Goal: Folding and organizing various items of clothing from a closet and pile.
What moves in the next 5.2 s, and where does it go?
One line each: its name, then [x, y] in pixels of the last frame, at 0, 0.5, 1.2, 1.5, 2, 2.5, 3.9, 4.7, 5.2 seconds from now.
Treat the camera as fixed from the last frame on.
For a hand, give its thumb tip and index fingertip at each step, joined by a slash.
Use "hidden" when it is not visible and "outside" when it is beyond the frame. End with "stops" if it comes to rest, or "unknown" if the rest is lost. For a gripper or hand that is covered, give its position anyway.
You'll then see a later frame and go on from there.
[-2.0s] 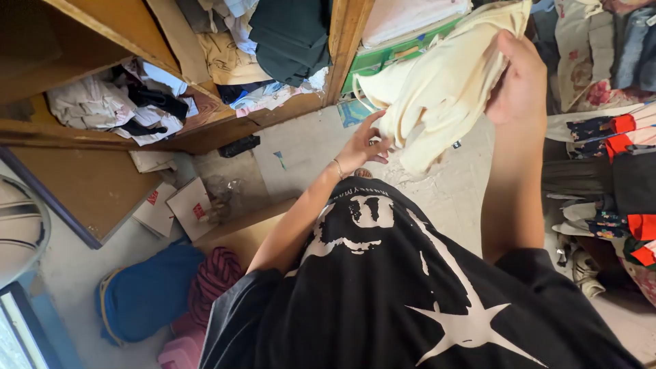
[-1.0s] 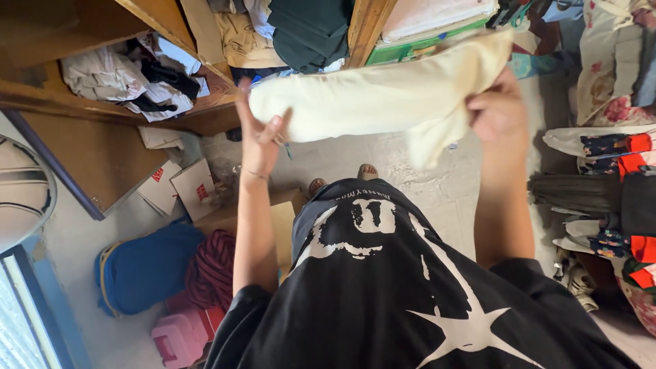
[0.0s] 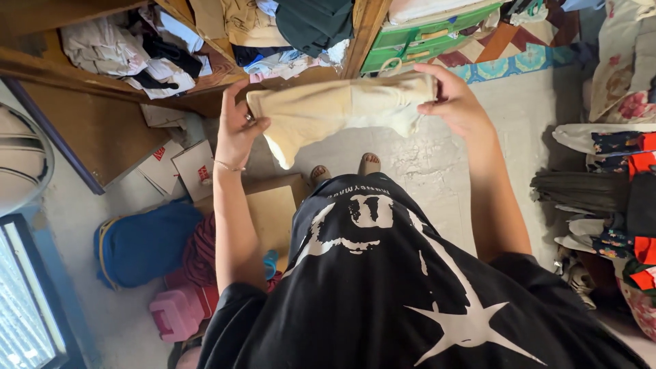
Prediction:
cream camisole top: [340, 108] [337, 93] [332, 108] [391, 132] [540, 169] [625, 235] outside outside outside
left hand: [268, 116]/[250, 82] [244, 115]/[239, 104] [318, 131]/[316, 120] [377, 146]/[379, 125] [520, 134]/[535, 127] [647, 215]/outside outside outside outside
right hand: [419, 111]/[414, 69] [431, 71]/[431, 63] [357, 127]/[360, 121] [403, 155]/[394, 139] [560, 182]/[564, 181] [616, 254]/[614, 246] outside outside outside

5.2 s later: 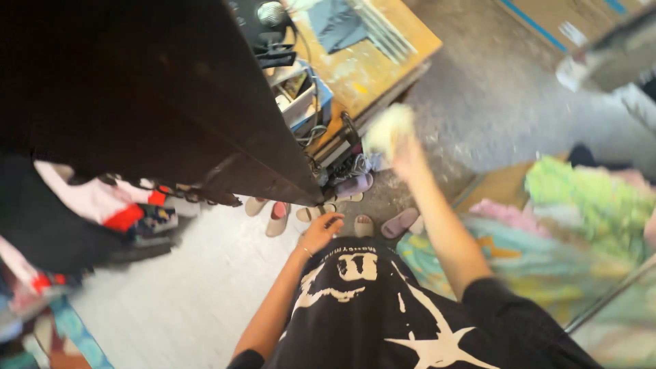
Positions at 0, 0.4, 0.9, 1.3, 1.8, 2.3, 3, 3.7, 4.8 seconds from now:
left hand: [341, 224]/[343, 218] [359, 253]/[357, 244] [308, 300]/[307, 292] [238, 340]/[240, 331] outside outside outside outside outside
right hand: [409, 129]/[395, 125] [370, 137]/[358, 139] [324, 255]/[317, 253] [244, 312]/[241, 312] [102, 364]/[106, 364] outside outside outside outside

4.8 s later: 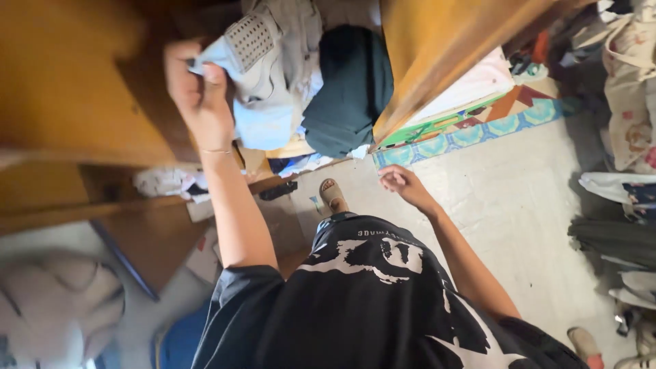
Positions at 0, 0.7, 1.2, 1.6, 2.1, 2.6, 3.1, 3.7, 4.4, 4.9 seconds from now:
light blue denim shorts: [269, 77] [445, 267] [573, 248] [619, 312] [623, 342] [543, 306] [509, 310] [490, 312] [463, 303] [464, 287]
left hand: [214, 70]/[208, 60] [371, 239]/[388, 235] [443, 166]/[464, 165] [514, 286]/[515, 277] [538, 291]/[536, 286] [565, 278]/[577, 267] [512, 275]/[510, 273] [499, 279]/[496, 274] [469, 281]/[472, 269] [479, 268]/[477, 251]
right hand: [385, 181]/[380, 176] [478, 248]/[479, 234] outside outside outside [554, 305]/[564, 298] [518, 295]/[528, 290] [499, 289]/[508, 280] [477, 271]/[477, 275] [483, 251]/[494, 251]

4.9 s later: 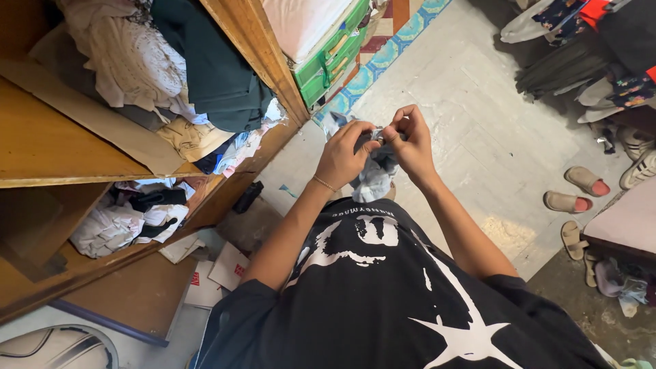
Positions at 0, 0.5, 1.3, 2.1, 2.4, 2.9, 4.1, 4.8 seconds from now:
light blue denim shorts: [373, 166] [379, 172] [375, 135] [398, 108] [418, 120] [435, 97] [422, 82] [388, 150]
left hand: [380, 143]/[372, 130] [383, 142]/[392, 135] [302, 113]/[289, 98] [294, 90]/[286, 65] [291, 123]/[308, 120] [332, 72]/[332, 62] [384, 93]/[370, 88] [363, 129]/[368, 104]
right hand: [384, 129]/[393, 124] [409, 125]/[416, 122] [442, 145]/[449, 135] [498, 86]/[518, 49] [505, 94]/[518, 90] [536, 67]/[535, 69] [458, 111]/[458, 109] [437, 132]/[427, 126]

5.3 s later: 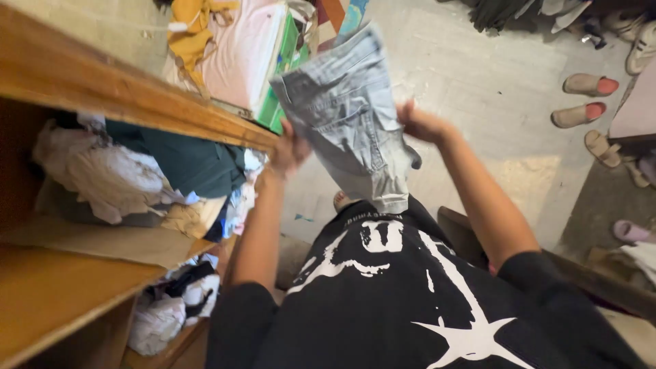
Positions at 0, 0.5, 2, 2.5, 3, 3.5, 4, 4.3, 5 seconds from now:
light blue denim shorts: [348, 118] [378, 110] outside outside outside outside hidden hidden hidden
left hand: [299, 136]/[301, 133] [347, 120]/[335, 108] outside outside outside outside [536, 22]/[534, 29] [493, 55]/[486, 58] [434, 200]/[428, 198]
right hand: [396, 121]/[382, 113] [409, 114]/[408, 109] outside outside outside outside [467, 88]/[476, 96] [438, 92]/[440, 102] [373, 129]/[369, 136]

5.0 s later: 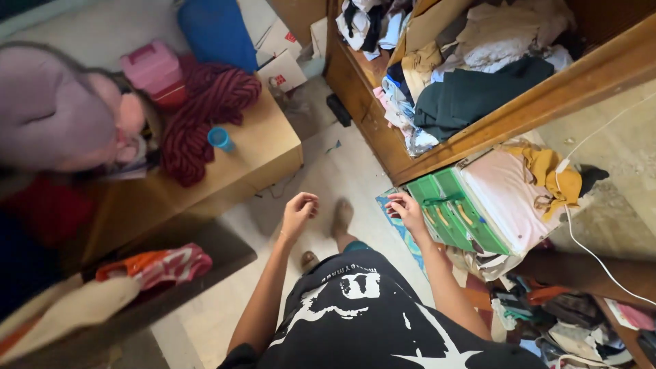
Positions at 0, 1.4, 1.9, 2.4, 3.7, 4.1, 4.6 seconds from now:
dark green shorts: [472, 97] [443, 90] [432, 106] [403, 173] [391, 174] [392, 158] [398, 141]
left hand: [312, 203]/[317, 200] [412, 66]/[414, 79] [421, 62]/[432, 78] [403, 107]/[411, 114] [357, 120]/[366, 122] [400, 86]/[405, 86] [407, 58]/[400, 57]
right hand: [393, 202]/[389, 197] [485, 84]/[489, 76] [488, 127]/[479, 116] [435, 223]/[433, 213] [440, 195]/[451, 196] [439, 228]/[437, 233] [427, 204]/[435, 218]

